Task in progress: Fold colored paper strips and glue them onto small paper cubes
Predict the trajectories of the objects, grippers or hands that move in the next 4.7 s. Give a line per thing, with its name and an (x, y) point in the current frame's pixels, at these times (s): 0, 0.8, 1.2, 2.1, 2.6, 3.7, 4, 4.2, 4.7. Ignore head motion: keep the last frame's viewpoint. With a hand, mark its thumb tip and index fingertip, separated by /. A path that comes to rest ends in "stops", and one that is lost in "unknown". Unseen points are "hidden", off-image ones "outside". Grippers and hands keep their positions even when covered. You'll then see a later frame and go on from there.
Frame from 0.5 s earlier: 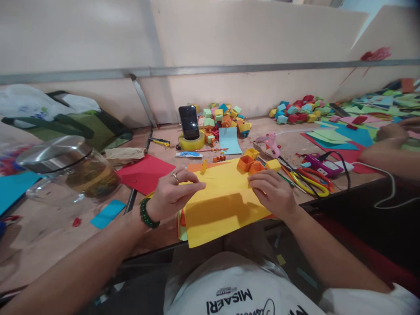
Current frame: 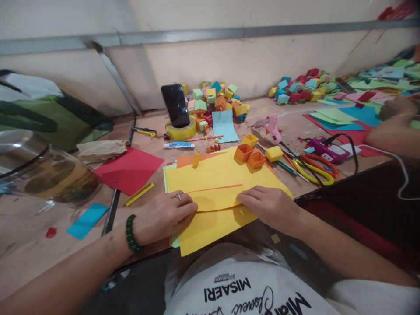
left hand: (192, 208)/(194, 211) (194, 198)/(187, 207) (195, 198)/(188, 207) (189, 194)/(186, 199) (186, 193)/(186, 199) (191, 206)/(193, 215) (192, 200)/(194, 204) (193, 199)/(195, 198) (192, 203)/(206, 184)
right hand: (247, 200)/(239, 203) (241, 194)/(239, 190) (240, 196)/(240, 190) (244, 181)/(246, 171) (245, 179)/(244, 174) (243, 198)/(240, 203) (239, 194)/(240, 198) (239, 194)/(239, 191) (240, 195)/(226, 188)

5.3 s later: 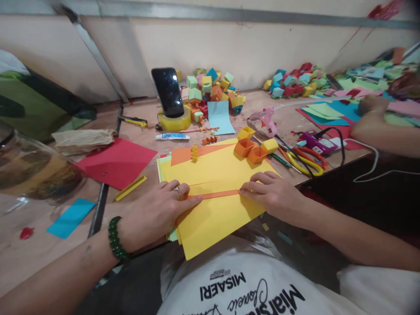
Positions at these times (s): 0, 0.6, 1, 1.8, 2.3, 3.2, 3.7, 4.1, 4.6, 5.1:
orange and yellow paper strip: (216, 191) (211, 191) (216, 191) (229, 208) (207, 196) (214, 193) (214, 193) (214, 193) (216, 191) (218, 190)
left hand: (178, 208)/(202, 201) (184, 216)/(196, 204) (185, 214)/(195, 204) (200, 183)/(217, 183) (202, 207)/(201, 203) (203, 205)/(198, 209) (195, 201)/(198, 206) (195, 201)/(200, 201) (197, 206)/(210, 198) (193, 209)/(209, 202)
right hand: (249, 193)/(240, 194) (237, 200)/(231, 197) (250, 194)/(240, 195) (242, 200)/(223, 197) (218, 190)/(219, 192) (230, 192)/(224, 192) (231, 185)/(231, 187) (231, 183)/(230, 185) (233, 184)/(232, 180) (242, 179)/(235, 179)

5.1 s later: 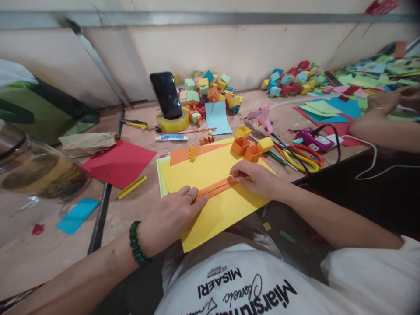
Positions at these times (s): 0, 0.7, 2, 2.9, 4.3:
orange and yellow paper strip: (215, 188) (215, 188) (211, 187) (173, 161) (184, 150)
left hand: (190, 206)/(205, 199) (187, 213)/(197, 208) (195, 191)/(197, 191) (182, 149)/(189, 155) (190, 150)/(190, 156)
right hand: (237, 177)/(231, 177) (241, 187)/(231, 188) (228, 179)/(229, 180) (166, 142)/(172, 129) (171, 139)/(180, 136)

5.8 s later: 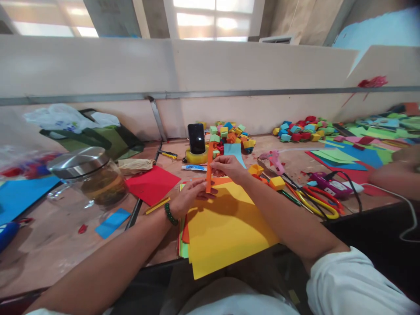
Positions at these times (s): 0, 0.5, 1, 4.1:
orange and yellow paper strip: (209, 170) (204, 176) (200, 187) (203, 186)
left hand: (210, 180)/(212, 186) (208, 180)/(206, 184) (206, 179)/(207, 183) (204, 186)/(205, 190)
right hand: (206, 166)/(210, 169) (201, 175)/(203, 174) (202, 174)/(197, 176) (235, 223)/(230, 217)

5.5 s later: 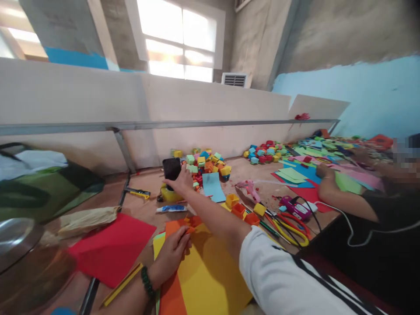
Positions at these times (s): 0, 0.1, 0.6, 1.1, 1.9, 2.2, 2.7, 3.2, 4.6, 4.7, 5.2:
right hand: (164, 181)/(184, 164) (165, 182)/(184, 166) (164, 182)/(184, 165) (168, 182)/(186, 164) (184, 174)/(178, 166) (190, 175)/(181, 165) (184, 184)/(173, 176) (188, 186)/(176, 178) (187, 238)/(179, 228) (187, 240)/(182, 232) (186, 181)/(189, 175)

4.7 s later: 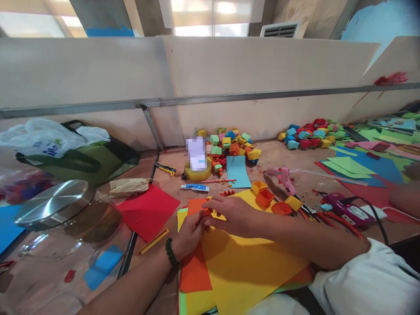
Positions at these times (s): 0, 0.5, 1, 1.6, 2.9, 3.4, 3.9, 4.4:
orange and yellow paper strip: (208, 213) (209, 212) (211, 210) (200, 209) (198, 202) (202, 204) stops
left hand: (210, 215)/(209, 225) (212, 215)/(211, 224) (212, 216)/(212, 225) (200, 203)/(200, 215) (200, 205)/(200, 213) (203, 207)/(204, 216) stops
right hand: (205, 220)/(200, 212) (207, 162)/(211, 156) (200, 161)/(207, 161) (186, 207)/(190, 206) (199, 183)/(200, 188) (205, 164)/(207, 163) (202, 146)/(204, 145) (199, 144)/(203, 147)

